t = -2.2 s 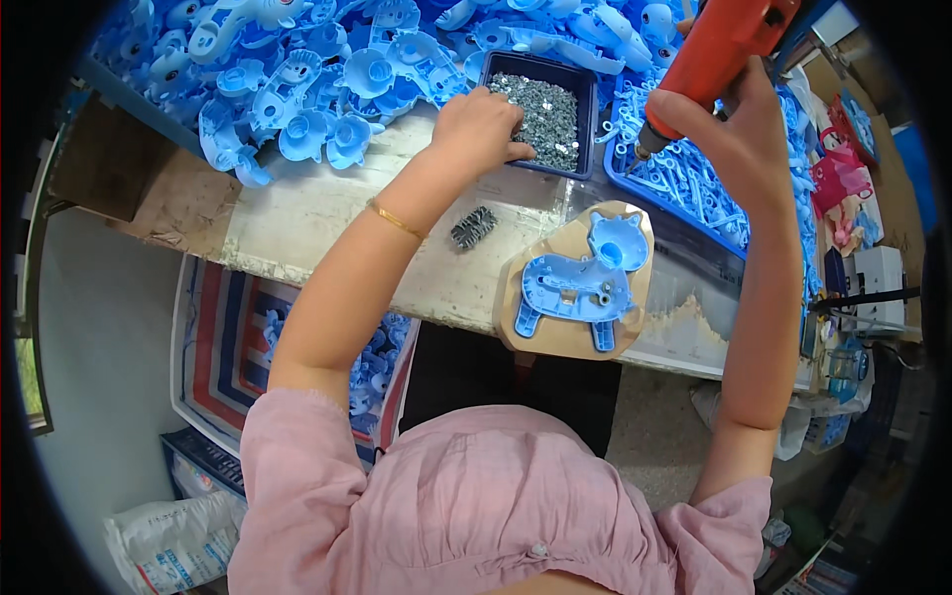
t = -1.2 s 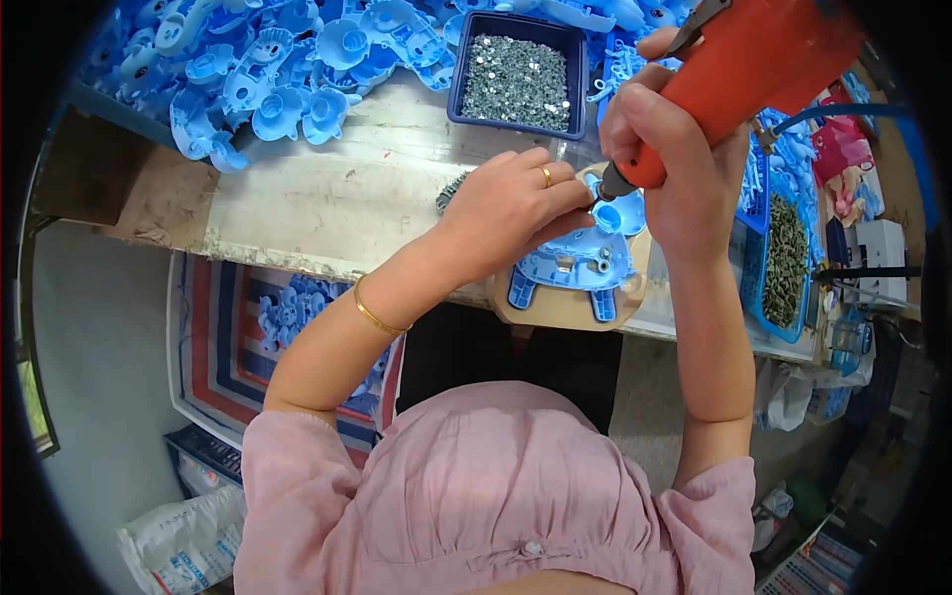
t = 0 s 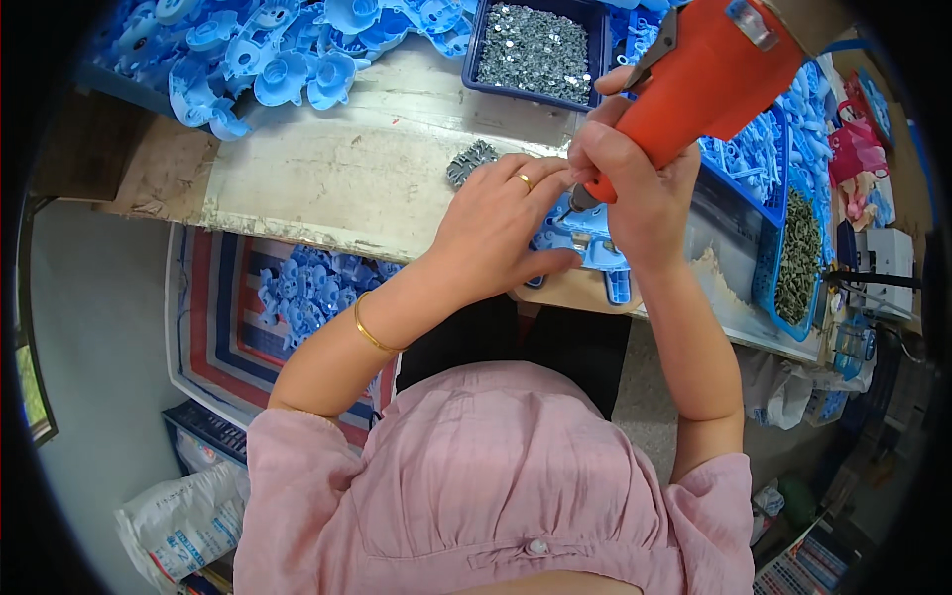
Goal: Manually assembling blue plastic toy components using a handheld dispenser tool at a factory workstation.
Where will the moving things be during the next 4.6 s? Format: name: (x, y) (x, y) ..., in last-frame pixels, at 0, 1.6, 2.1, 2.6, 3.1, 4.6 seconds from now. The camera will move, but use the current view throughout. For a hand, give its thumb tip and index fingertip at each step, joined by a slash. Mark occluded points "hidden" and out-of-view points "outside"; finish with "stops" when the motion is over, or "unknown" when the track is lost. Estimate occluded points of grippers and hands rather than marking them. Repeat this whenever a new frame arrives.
orange electric screwdriver: (696, 92) outside stops
black and silver pneumatic tool with blue hose: hidden hidden (801, 181) (798, 186) (811, 94) outside
blue toy animal body shell: (580, 238) (623, 226) (616, 225) (622, 225) (625, 228) hidden
left hand: (565, 258)/(574, 175) (594, 281)/(602, 251) (595, 277)/(597, 257) (599, 278)/(599, 258) (587, 273)/(594, 259) (716, 253)/(745, 210)

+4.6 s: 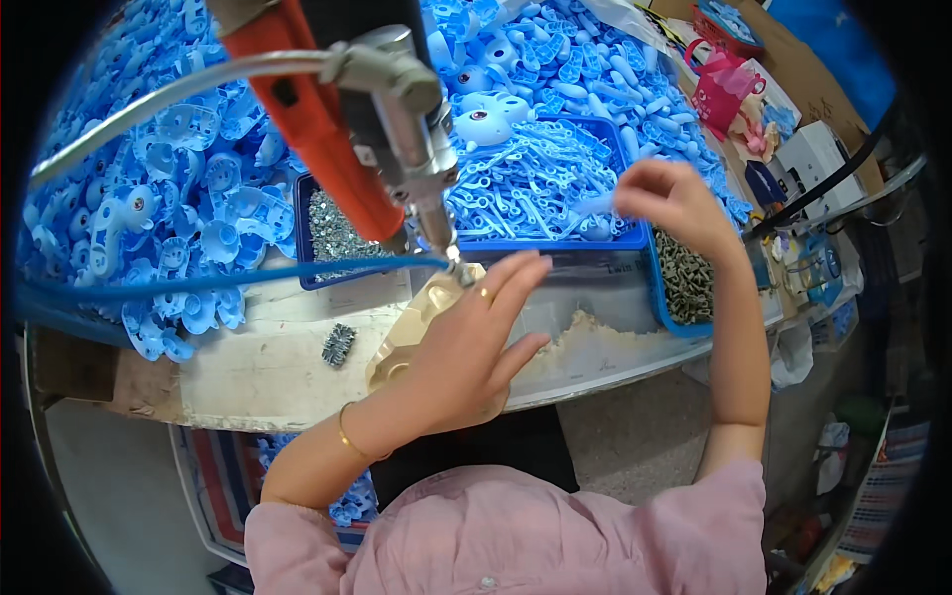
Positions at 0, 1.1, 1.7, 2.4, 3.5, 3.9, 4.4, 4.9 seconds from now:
blue toy animal body shell: hidden hidden hidden (368, 345) (443, 352) (454, 357) (455, 355) (454, 346)
blue toy leg piece: (595, 205) (467, 380) (472, 388) (477, 397) stops
blue toy leg piece: hidden (510, 272) (384, 406) (384, 419) stops
thin blue lever with ring end: hidden hidden hidden hidden hidden hidden (629, 157) (452, 351)
left hand: (544, 336)/(553, 282) (482, 419)/(483, 396) (274, 298)/(265, 287) (341, 333)/(340, 300) (415, 410)/(399, 339) (428, 401)/(427, 346) (433, 400)/(431, 348) (437, 341)/(459, 321)
right hand: (619, 199)/(621, 193) (557, 270)/(528, 247) (440, 405)/(413, 407) (416, 357)/(364, 347) (475, 391)/(444, 378) (541, 232)/(535, 213) (641, 156)/(631, 146) (602, 314)/(598, 298)

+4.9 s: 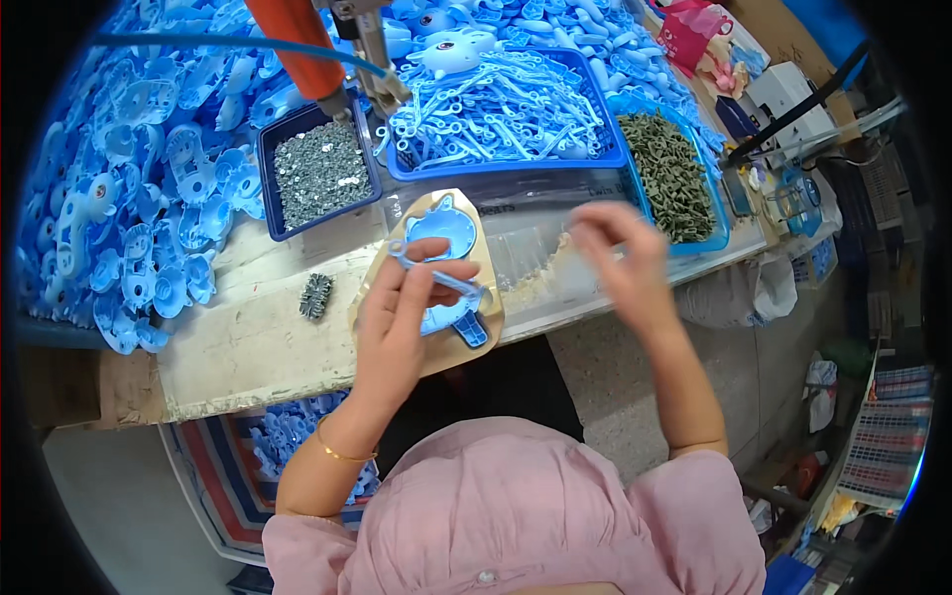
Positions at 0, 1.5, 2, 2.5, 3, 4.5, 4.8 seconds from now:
orange electric screwdriver: (297, 42) (297, 42) (297, 42) (297, 42) (297, 42) (344, 33) (324, 104)
blue toy animal body shell: (442, 275) (442, 275) (442, 275) (434, 291) (436, 290) (417, 302) (417, 302)
thin blue lever with ring end: (439, 277) (448, 317) (428, 302) (418, 297) (425, 299) (404, 306) (404, 306)
small metal spring: hidden (467, 304) (441, 299) (452, 289) (449, 296) (445, 286) (445, 286)
left hand: (421, 265)/(443, 245) (467, 320)/(452, 304) (441, 313)/(428, 293) (408, 312)/(389, 274) (407, 314)/(396, 307) (363, 217)/(349, 216) (413, 281)/(397, 270)
right hand: (590, 230)/(585, 214) (479, 304)/(486, 275) (462, 298)/(456, 263) (465, 275)/(472, 253) (465, 286)/(460, 273) (302, 105)/(312, 44) (285, 203)/(276, 118)

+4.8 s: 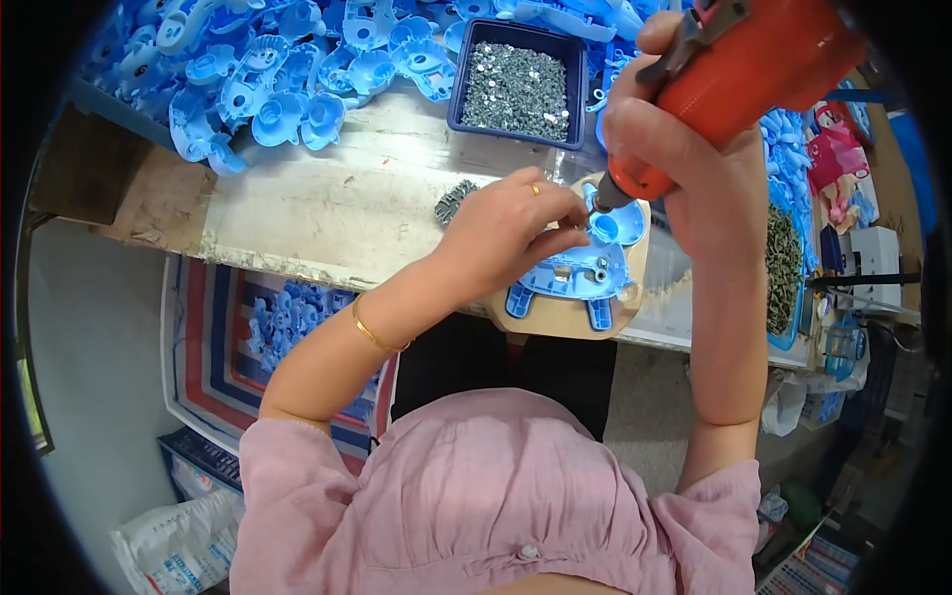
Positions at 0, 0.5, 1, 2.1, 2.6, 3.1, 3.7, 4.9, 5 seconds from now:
orange electric screwdriver: (729, 86) (726, 100) (705, 121) (651, 132) outside stops
black and silver pneumatic tool with blue hose: hidden hidden hidden hidden hidden (784, 89) (758, 212) outside outside
blue toy animal body shell: (577, 266) (577, 266) (578, 266) (547, 266) (566, 261) (590, 260) (591, 257) hidden hidden
left hand: (581, 244)/(571, 225) (583, 250)/(573, 233) (571, 276)/(571, 231) (550, 287)/(550, 216) (537, 288)/(521, 202) (571, 319)/(581, 283) (581, 308)/(582, 286) (422, 353)/(431, 287) (475, 353)/(492, 293)
right hand: (621, 115)/(633, 37) (609, 113)/(645, 58) (590, 157)/(607, 100) (513, 193)/(545, 172) (719, 112)/(661, 45) unknown

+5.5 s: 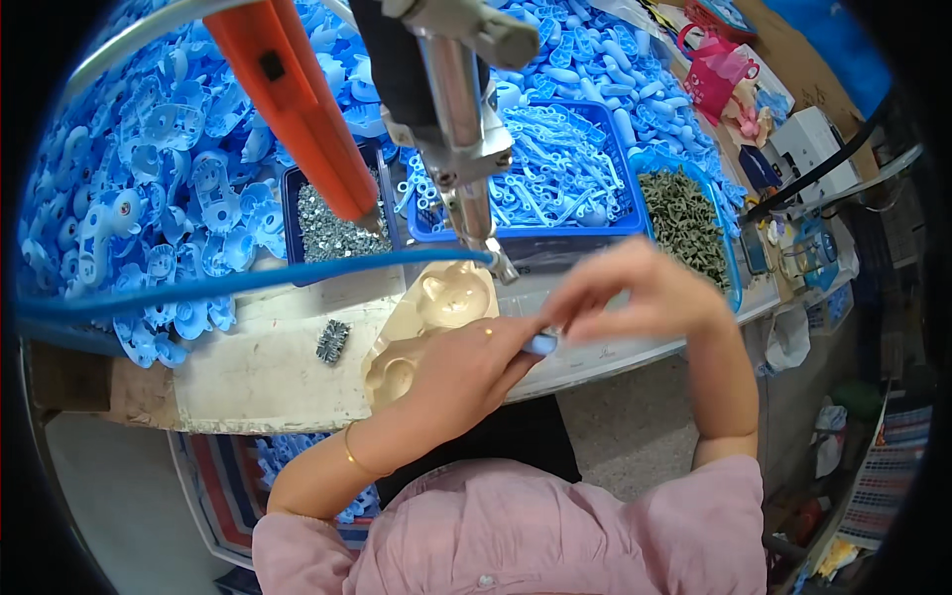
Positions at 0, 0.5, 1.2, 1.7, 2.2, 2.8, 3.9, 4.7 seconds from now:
blue toy animal body shell: hidden hidden hidden hidden (292, 253) (448, 338) (453, 346) (450, 333)
blue toy leg piece: (540, 344) (448, 381) (482, 376) (479, 375) (478, 391) stops
left hand: (530, 360)/(544, 314) (447, 409)/(461, 376) (398, 395)/(399, 361) (213, 163)/(204, 148) (255, 284)/(239, 227) (421, 405)/(389, 331) (432, 396)/(423, 342) (459, 366)/(466, 342)
right hand: (574, 340)/(558, 316) (627, 101)/(617, 79) (516, 407)/(485, 396) (501, 385)/(483, 379) (433, 350)/(407, 306) (460, 389)/(435, 378) (557, 150)/(564, 139) (554, 316)/(550, 306)

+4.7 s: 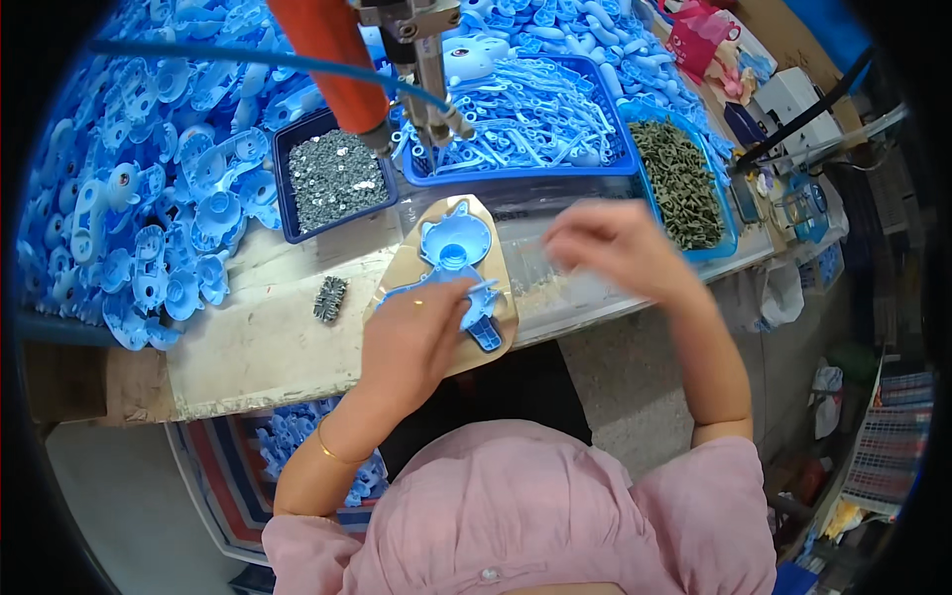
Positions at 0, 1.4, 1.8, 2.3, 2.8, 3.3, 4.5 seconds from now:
orange electric screwdriver: (335, 59) (335, 59) (335, 59) (335, 59) (335, 59) (335, 59) (312, 29)
blue toy animal body shell: (451, 277) (451, 277) (451, 277) (451, 277) (448, 295) (455, 296) (461, 289)
thin blue lever with ring end: (473, 289) (440, 311) (462, 319) (451, 308) (445, 297) stops
small metal spring: hidden (466, 293) (487, 307) (471, 293) (485, 286) (479, 294) (486, 280)
left hand: (464, 309)/(469, 280) (447, 314)/(441, 311) (464, 326)/(449, 313) (456, 317)/(446, 310) (435, 324)/(414, 279) (425, 318)/(415, 299) (363, 188)/(355, 176)
right hand: (556, 251)/(552, 243) (491, 310)/(478, 300) (493, 317)/(470, 274) (472, 321)/(462, 285) (484, 296)/(479, 267) (478, 304)/(470, 291) (309, 1)/outside

